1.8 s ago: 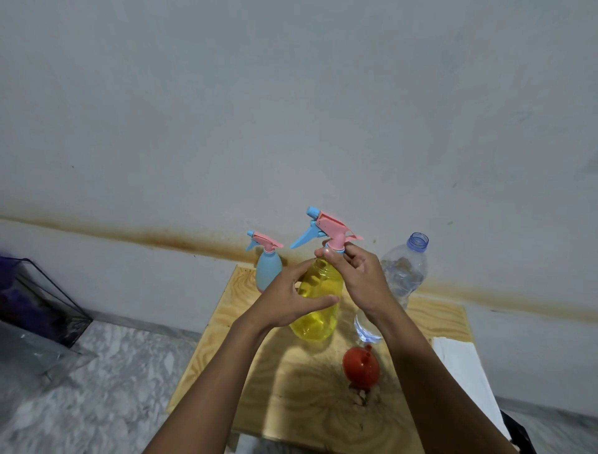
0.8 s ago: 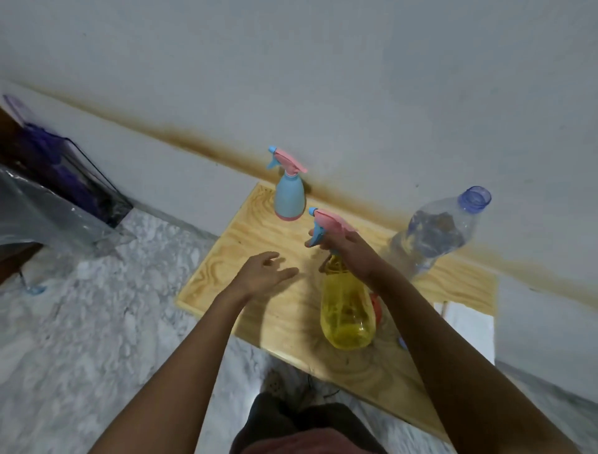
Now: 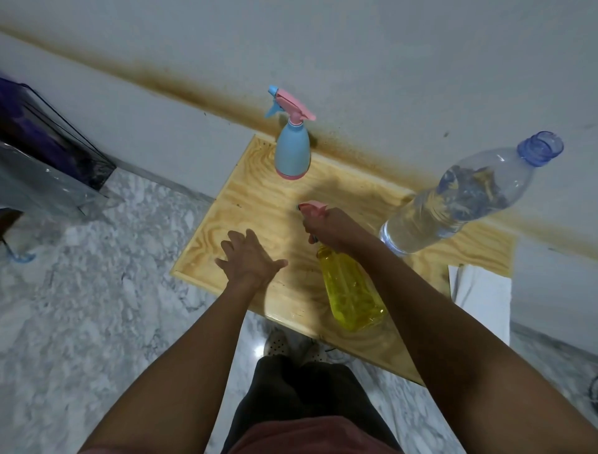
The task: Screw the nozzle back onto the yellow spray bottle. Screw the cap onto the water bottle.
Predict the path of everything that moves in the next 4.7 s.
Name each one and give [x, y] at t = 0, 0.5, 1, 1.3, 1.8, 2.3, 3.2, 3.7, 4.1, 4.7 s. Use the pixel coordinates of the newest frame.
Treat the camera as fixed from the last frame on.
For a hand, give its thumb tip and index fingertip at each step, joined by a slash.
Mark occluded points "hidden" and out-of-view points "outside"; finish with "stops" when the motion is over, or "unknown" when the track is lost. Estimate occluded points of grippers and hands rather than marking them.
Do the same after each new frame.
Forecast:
yellow spray bottle with pink nozzle: [345, 279] [341, 279] [350, 265] [362, 233] [354, 165] [345, 156] [345, 157] [357, 164] stops
clear plastic water bottle: [460, 199] [460, 199] [460, 199] [460, 199] [460, 199] [460, 199] [460, 199] [460, 199] [459, 205] [455, 215]
blue bottle cap: [420, 305] [420, 305] [420, 305] [420, 305] [420, 305] [420, 305] [420, 305] [420, 305] [418, 301] [569, 155]
left hand: [289, 261]/[249, 234] [289, 261]/[249, 233] [328, 288]/[325, 239] [365, 254]/[365, 214] [363, 187]/[358, 152] [356, 168]/[356, 152] [350, 184]/[333, 163] [527, 210]/[488, 137] [521, 199]/[493, 148] [519, 203]/[489, 149]
right hand: [305, 222]/[301, 225] [300, 220]/[299, 222] [336, 207]/[326, 195] [361, 180]/[353, 164] [351, 152]/[362, 143] [341, 149]/[353, 144] [377, 188]/[379, 176] [418, 303]/[427, 289] [417, 304]/[417, 297] [557, 167]/[570, 134]

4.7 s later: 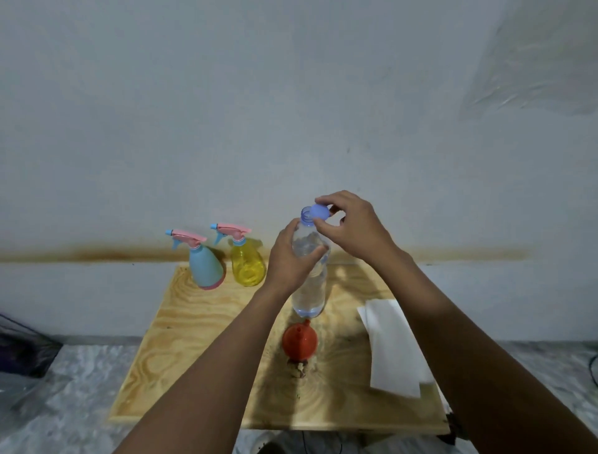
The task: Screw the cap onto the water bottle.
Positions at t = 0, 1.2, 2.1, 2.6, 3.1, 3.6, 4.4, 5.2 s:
clear plastic water bottle: [310, 267] [310, 265] [311, 265] [308, 261] [308, 257] [308, 256] [321, 242] [328, 228]
blue bottle cap: [319, 212] [309, 211] [307, 211] [308, 211] [309, 212] [309, 209] [329, 192] [333, 184]
red funnel: [300, 341] [300, 341] [300, 341] [300, 341] [304, 340] [284, 325] [276, 292] [288, 277]
left hand: [325, 245]/[299, 221] [327, 243]/[304, 219] [325, 243]/[299, 216] [311, 265]/[277, 236] [305, 336]/[301, 325] [277, 315]/[274, 311] [270, 283]/[265, 279] [287, 267]/[283, 269]
right hand: [316, 220]/[315, 202] [300, 221]/[304, 211] [296, 212]/[312, 216] [306, 236]/[322, 217] [300, 264]/[317, 240] [297, 257]/[318, 241] [306, 244]/[335, 221] [311, 229]/[344, 207]

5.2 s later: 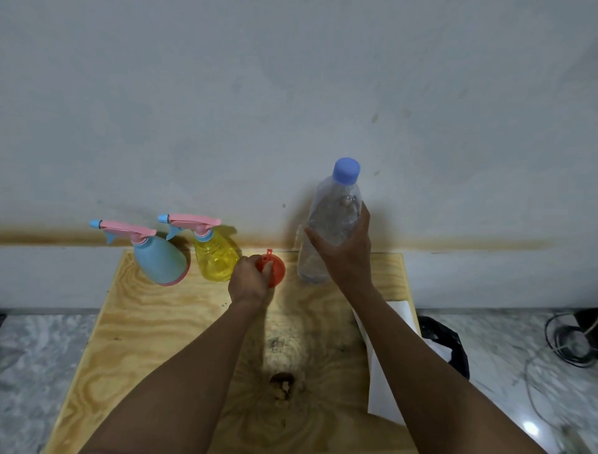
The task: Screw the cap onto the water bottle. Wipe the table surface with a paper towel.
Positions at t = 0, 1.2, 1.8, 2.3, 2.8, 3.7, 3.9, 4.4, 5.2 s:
white paper towel sheet: hidden [393, 344] [393, 344] [396, 353] [425, 350] [240, 351] [214, 331] [198, 289] [175, 316]
left hand: [270, 262]/[265, 262] [314, 367]/[288, 332] [314, 366]/[288, 332] [315, 367]/[289, 333] [317, 369]/[291, 335] [205, 347]/[216, 355] [153, 368]/[138, 360] [149, 380]/[103, 352] [148, 379]/[101, 350]
right hand: [307, 229]/[352, 196] [382, 383]/[392, 382] [368, 401]/[389, 383] [410, 380]/[409, 379] [463, 338]/[448, 318] [231, 338]/[231, 332] [207, 330]/[211, 333] [190, 313]/[181, 296] [176, 335]/[163, 323]

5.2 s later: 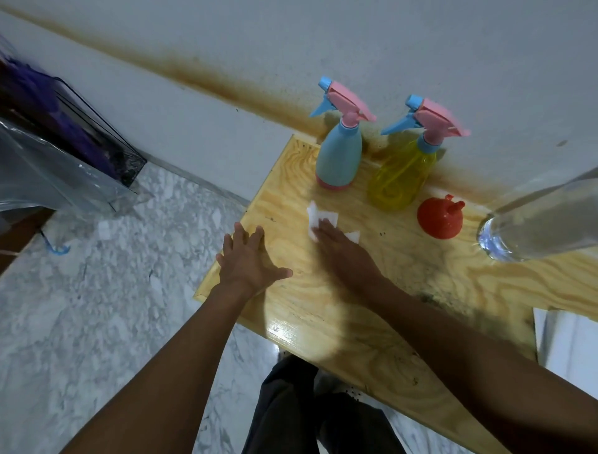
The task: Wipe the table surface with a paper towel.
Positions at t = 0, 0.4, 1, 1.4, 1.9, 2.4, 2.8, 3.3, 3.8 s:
white paper towel sheet: [325, 223] [300, 204] [336, 204] [291, 248] [320, 228] [364, 269] [563, 378] outside outside
left hand: [292, 270]/[256, 223] [292, 270]/[256, 223] [293, 269]/[257, 223] [294, 269]/[258, 224] [294, 271]/[257, 225] [310, 267]/[291, 244] [527, 356]/[525, 353] outside outside/[594, 356]
right hand: [332, 241]/[316, 224] [308, 224]/[290, 221] [331, 226]/[324, 199] [302, 265]/[284, 255] [314, 250]/[305, 228] [399, 264]/[374, 248] outside outside outside

